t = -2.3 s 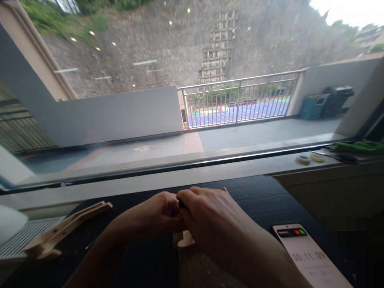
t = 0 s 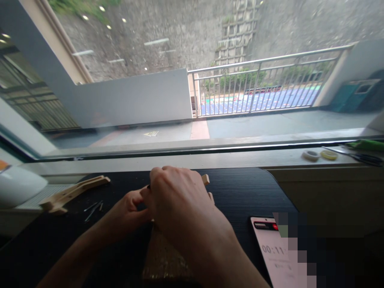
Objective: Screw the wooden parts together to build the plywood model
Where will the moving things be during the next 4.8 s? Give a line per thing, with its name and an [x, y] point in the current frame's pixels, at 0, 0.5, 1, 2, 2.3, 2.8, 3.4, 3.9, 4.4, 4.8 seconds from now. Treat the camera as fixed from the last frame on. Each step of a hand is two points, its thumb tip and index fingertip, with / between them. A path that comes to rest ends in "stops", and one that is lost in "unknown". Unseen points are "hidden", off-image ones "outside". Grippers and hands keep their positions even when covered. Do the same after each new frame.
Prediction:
small black screwdriver: [148, 187] [153, 187] [145, 197] [151, 198] [151, 198] [148, 195] [143, 196] [148, 198] [145, 197] [149, 196]
wooden model assembly: [208, 190] [208, 190] [208, 190] [162, 212] [156, 213] [140, 217] stops
left hand: [156, 210]/[155, 214] [163, 204]/[161, 209] [153, 212]/[156, 212] [141, 227]/[154, 215] [141, 225]/[150, 215] [147, 214]/[148, 213] [149, 209]/[147, 214] [151, 210]/[155, 211] [152, 209]/[153, 212] [152, 209]/[157, 211]
right hand: [151, 191]/[154, 196] [152, 188]/[157, 198] [152, 189]/[146, 203] [154, 186]/[156, 194] [151, 184]/[158, 191] [154, 187]/[152, 195] [144, 189]/[142, 192] [147, 188]/[153, 194] [146, 189]/[144, 199] [147, 189]/[152, 193]

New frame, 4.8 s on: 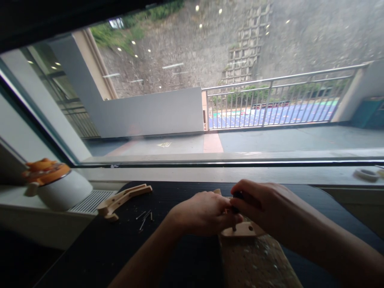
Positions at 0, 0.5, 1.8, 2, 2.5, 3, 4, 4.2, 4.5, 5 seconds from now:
right hand: [234, 199]/[234, 203] [235, 199]/[235, 207] [237, 202]/[234, 211] [237, 201]/[237, 209] [239, 203]/[238, 205] [239, 202]/[239, 214] [236, 201]/[237, 212] [237, 202]/[240, 212] [236, 203]/[234, 211] [238, 202]/[241, 214]

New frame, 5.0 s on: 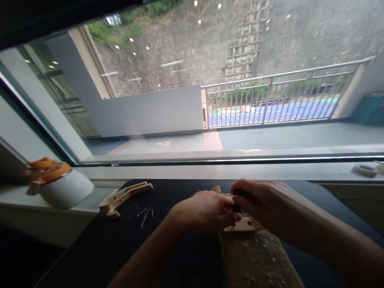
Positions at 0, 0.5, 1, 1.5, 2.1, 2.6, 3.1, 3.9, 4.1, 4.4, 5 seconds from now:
right hand: [237, 197]/[241, 209] [236, 200]/[237, 210] [239, 198]/[238, 205] [238, 195]/[233, 202] [239, 197]/[230, 201] [238, 195]/[237, 202] [241, 195]/[232, 201] [235, 197]/[235, 204] [236, 196]/[239, 202] [238, 196]/[230, 199] [238, 198]/[236, 205]

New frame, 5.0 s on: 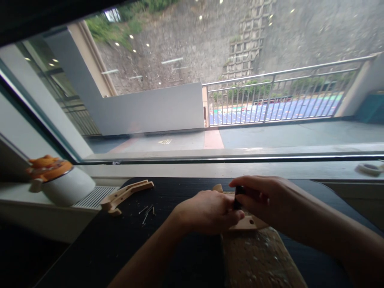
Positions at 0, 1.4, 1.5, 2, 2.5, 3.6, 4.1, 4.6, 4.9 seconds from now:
small black screwdriver: [238, 201] [240, 203] [240, 204] [237, 202] [240, 205] [237, 205] [234, 204] [237, 208] [234, 210]
wooden model assembly: [245, 222] [245, 222] [245, 222] [245, 222] [245, 222] [245, 222] [237, 215] stops
left hand: [243, 215]/[235, 221] [245, 217]/[234, 223] [245, 216]/[234, 223] [244, 215]/[235, 219] [246, 217]/[233, 224] [241, 234]/[230, 229] [234, 232]/[232, 205] [232, 230]/[231, 211] [231, 230]/[231, 217]
right hand: [240, 197]/[238, 203] [239, 194]/[240, 199] [239, 194]/[243, 199] [238, 196]/[230, 196] [237, 196]/[241, 201] [235, 198]/[235, 204] [230, 192]/[234, 197] [237, 205]/[237, 209] [241, 207]/[241, 216]

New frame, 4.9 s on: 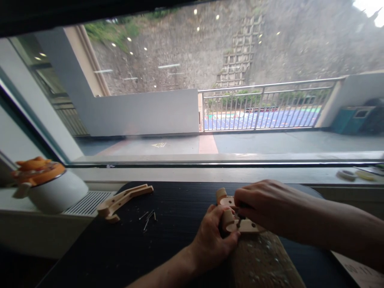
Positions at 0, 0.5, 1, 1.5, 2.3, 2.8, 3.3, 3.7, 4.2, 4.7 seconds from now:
right hand: [247, 209]/[248, 218] [241, 205]/[248, 211] [238, 202]/[243, 210] [237, 202]/[246, 212] [240, 196]/[244, 202] [239, 202]/[247, 209] [236, 200]/[246, 207] [239, 205]/[249, 212] [237, 201]/[247, 207] [240, 205]/[250, 211]

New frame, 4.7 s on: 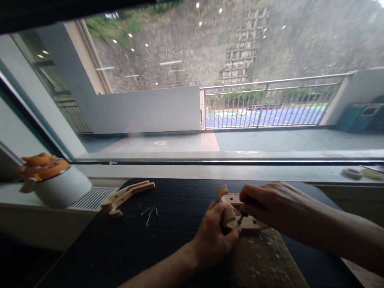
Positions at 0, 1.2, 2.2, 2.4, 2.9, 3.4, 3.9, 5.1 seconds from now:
right hand: [241, 202]/[251, 208] [242, 197]/[250, 204] [242, 196]/[248, 201] [247, 204]/[250, 210] [240, 197]/[247, 201] [249, 197]/[244, 199] [244, 198]/[248, 200] [251, 195]/[249, 198]

